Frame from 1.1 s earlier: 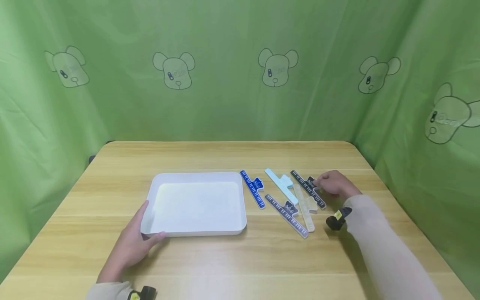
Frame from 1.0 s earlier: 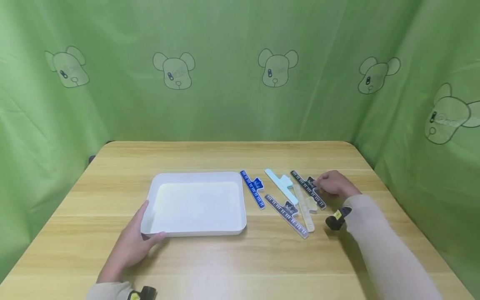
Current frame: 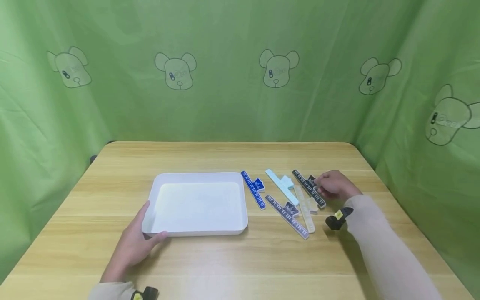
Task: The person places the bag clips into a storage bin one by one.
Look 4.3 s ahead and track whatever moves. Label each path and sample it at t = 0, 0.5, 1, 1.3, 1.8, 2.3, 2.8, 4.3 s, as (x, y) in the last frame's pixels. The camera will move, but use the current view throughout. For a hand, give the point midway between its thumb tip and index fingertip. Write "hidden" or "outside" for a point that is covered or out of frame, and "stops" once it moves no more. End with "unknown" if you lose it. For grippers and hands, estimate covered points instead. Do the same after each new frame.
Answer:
black bag clip with ruler markings: (310, 187) (310, 185) (311, 184) (310, 183) (308, 182) (305, 182) (303, 181) (296, 181)
right hand: (325, 183) (326, 182) (328, 180) (327, 179) (325, 178) (322, 177) (320, 177) (313, 177)

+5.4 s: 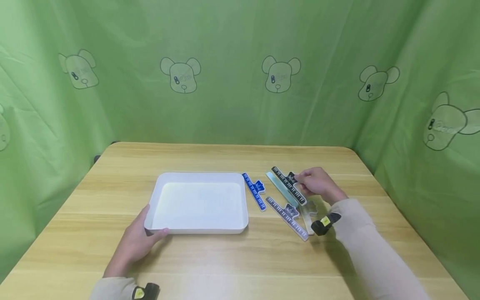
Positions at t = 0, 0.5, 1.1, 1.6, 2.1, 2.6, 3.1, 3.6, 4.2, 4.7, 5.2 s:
black bag clip with ruler markings: (289, 185) (286, 185) (281, 185) (277, 185) (274, 185) (269, 186) (266, 185) (264, 185) (261, 183) (259, 183) (257, 182)
right hand: (307, 179) (303, 178) (298, 179) (294, 179) (290, 179) (286, 179) (283, 179) (281, 179) (278, 178) (277, 178) (275, 178)

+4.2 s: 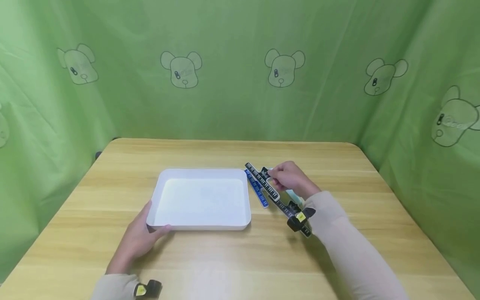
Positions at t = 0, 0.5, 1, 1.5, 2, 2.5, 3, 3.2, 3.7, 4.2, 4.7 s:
black bag clip with ruler markings: (263, 180) (261, 180) (259, 179) (256, 179) (253, 180) (248, 181) (246, 182) (245, 183) (244, 186) (239, 189) (237, 190)
right hand: (281, 175) (279, 175) (277, 175) (274, 175) (271, 177) (266, 179) (264, 179) (263, 180) (261, 182) (257, 185) (255, 188)

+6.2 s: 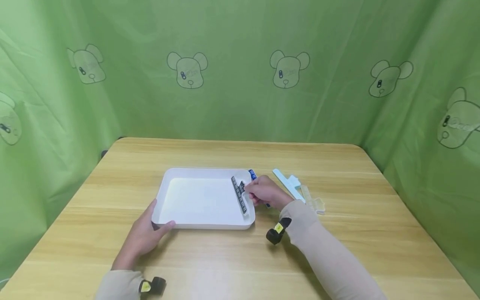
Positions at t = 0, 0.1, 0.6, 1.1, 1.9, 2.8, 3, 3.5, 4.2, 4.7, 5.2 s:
right hand: (257, 191) (257, 192) (257, 191) (254, 187) (253, 191) (266, 186) (270, 185) (281, 179) (299, 177) (308, 181) (317, 183)

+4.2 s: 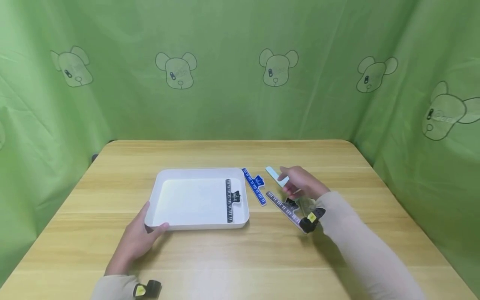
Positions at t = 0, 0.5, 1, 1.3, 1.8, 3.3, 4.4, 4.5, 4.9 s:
right hand: (291, 174) (300, 177) (309, 179) (314, 183) (322, 190) (325, 202) (326, 196) stops

